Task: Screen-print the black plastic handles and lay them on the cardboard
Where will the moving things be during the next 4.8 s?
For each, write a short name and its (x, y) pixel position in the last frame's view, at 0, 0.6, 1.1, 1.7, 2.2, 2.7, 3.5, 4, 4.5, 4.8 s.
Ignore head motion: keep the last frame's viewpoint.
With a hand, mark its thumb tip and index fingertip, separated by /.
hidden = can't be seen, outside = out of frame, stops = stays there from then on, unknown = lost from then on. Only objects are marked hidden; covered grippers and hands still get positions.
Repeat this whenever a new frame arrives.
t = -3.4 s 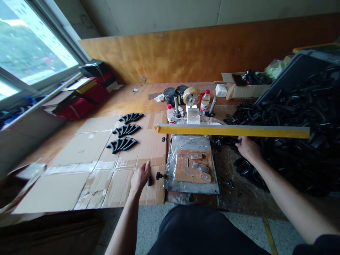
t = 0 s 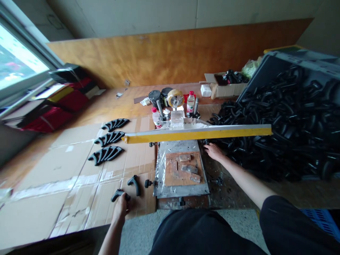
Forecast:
aluminium screen-printing frame: (190, 130) (190, 130) (190, 130) (190, 130) (190, 130) (190, 163) (186, 168) (187, 169) (191, 137) (189, 134)
small ink-covered squeegee: (177, 120) (177, 120) (177, 120) (177, 120) (177, 120) (177, 120) (184, 171) (178, 148) (176, 119) (176, 119)
black plastic handle: (205, 144) (211, 145) (217, 145) (181, 164) (177, 166) hidden hidden hidden (182, 166) (164, 182)

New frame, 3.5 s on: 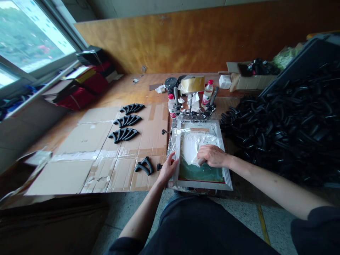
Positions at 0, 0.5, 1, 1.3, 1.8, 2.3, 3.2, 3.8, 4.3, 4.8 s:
aluminium screen-printing frame: (200, 154) (204, 154) (219, 119) (216, 117) (216, 117) (216, 117) (207, 151) (201, 152) (203, 152) (215, 127)
small ink-covered squeegee: (198, 157) (194, 135) (195, 106) (195, 106) (195, 106) (195, 106) (195, 106) (198, 158) (198, 152) (195, 106)
black plastic handle: hidden hidden (196, 152) (183, 162) (137, 173) (140, 167) stops
left hand: (177, 159)/(175, 153) (178, 157)/(174, 149) (166, 122)/(172, 121) (186, 159)/(191, 163) (142, 172)/(144, 182) (155, 141)/(159, 145) (171, 145)/(177, 146) (178, 157)/(176, 153) (178, 157)/(175, 152) (162, 122)/(173, 122)
right hand: (202, 156)/(199, 160) (195, 140)/(191, 132) (203, 149)/(206, 148) (190, 160)/(191, 160) (252, 138)/(245, 137) (196, 156)/(194, 152) (222, 136)/(219, 136) (203, 156)/(199, 160) (196, 155)/(193, 152) (214, 135)/(216, 136)

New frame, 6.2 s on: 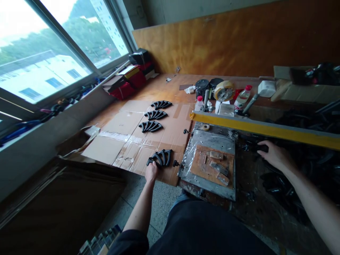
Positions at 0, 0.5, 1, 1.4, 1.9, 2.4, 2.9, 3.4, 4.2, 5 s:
aluminium screen-printing frame: (250, 125) (250, 125) (231, 163) (220, 163) (219, 163) (223, 165) (250, 125) stops
small ink-covered squeegee: (226, 110) (226, 110) (226, 110) (218, 144) (213, 163) (220, 134) (226, 112) stops
black plastic handle: (169, 157) (169, 157) (169, 157) (169, 157) (169, 157) (169, 157) (169, 157) (169, 157) (164, 151) (155, 140)
black plastic handle: (164, 157) (164, 157) (164, 157) (164, 157) (164, 157) (164, 157) (164, 157) (164, 157) (159, 151) (151, 139)
black plastic handle: (159, 158) (159, 158) (159, 158) (159, 158) (159, 158) (159, 158) (159, 158) (159, 158) (153, 150) (147, 137)
black plastic handle: (152, 161) (154, 160) (154, 160) (154, 160) (154, 160) (154, 160) (154, 160) (154, 160) (151, 152) (142, 136)
black plastic handle: (260, 147) (213, 157) hidden hidden hidden hidden (214, 159) (148, 164) (143, 153) (136, 138)
right hand: (255, 149)/(256, 148) (215, 164)/(210, 157) unknown

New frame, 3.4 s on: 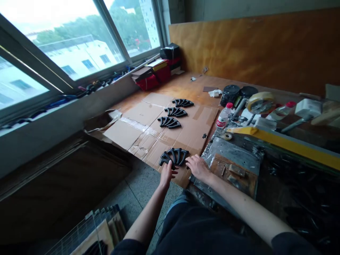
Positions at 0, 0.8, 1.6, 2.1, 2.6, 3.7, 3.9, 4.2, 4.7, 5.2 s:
aluminium screen-printing frame: (282, 144) (282, 144) (282, 144) (282, 144) (282, 144) (274, 150) (243, 178) (233, 178) (237, 180) (245, 185)
small ink-covered squeegee: (265, 125) (265, 125) (265, 125) (265, 125) (265, 125) (265, 125) (265, 125) (245, 156) (241, 183) (247, 155)
black plastic handle: (184, 157) (181, 151) (172, 138) stops
black plastic handle: (179, 156) (176, 151) (169, 135) stops
black plastic handle: (174, 156) (171, 149) (165, 133) stops
black plastic handle: (168, 157) (167, 148) (161, 131) (161, 134) stops
black plastic handle: (164, 161) (160, 147) (155, 131) (157, 135) stops
black plastic handle: hidden hidden hidden (306, 210) hidden (257, 185) hidden hidden hidden hidden
left hand: (172, 160)/(176, 166) (165, 152)/(163, 159) (167, 143)/(166, 137) (179, 156)/(176, 148) (184, 163)/(182, 159) (237, 130)/(243, 138) (226, 156)/(225, 159) (216, 169)/(212, 161) (216, 169)/(212, 161) (219, 165)/(216, 159)
right hand: (186, 164)/(185, 163) (178, 156)/(178, 155) (194, 151)/(192, 149) (298, 214)/(283, 203) unknown

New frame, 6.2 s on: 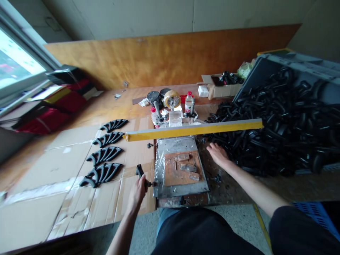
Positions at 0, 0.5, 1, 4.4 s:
aluminium screen-printing frame: (189, 129) (189, 129) (190, 163) (189, 162)
black plastic handle: (142, 175) (132, 191) stops
black plastic handle: (209, 145) (186, 159) hidden (127, 196)
left hand: (146, 174)/(149, 184) (144, 159)/(145, 160) (156, 165)/(162, 163) (153, 164)/(159, 161)
right hand: (211, 153)/(206, 154) (192, 158)/(187, 154) (208, 143)/(204, 143) (209, 140)/(204, 139)

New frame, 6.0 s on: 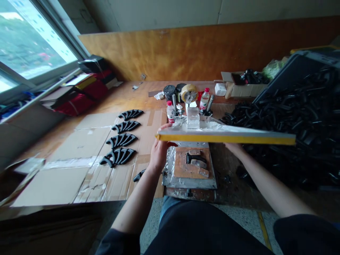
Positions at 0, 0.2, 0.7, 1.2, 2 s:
aluminium screen-printing frame: (210, 133) (213, 122) (213, 122) (213, 122) (206, 158)
black plastic handle: (195, 157) (195, 157) (133, 184) (134, 183) (137, 183)
black plastic handle: hidden hidden (243, 174) (218, 155) hidden
left hand: (164, 130)/(171, 128) (171, 139)/(181, 139) (142, 179)/(145, 185) unknown
right hand: (218, 135)/(217, 139) (199, 159)/(200, 159) (242, 179)/(243, 176) (218, 157)/(217, 154) (218, 145)/(216, 146)

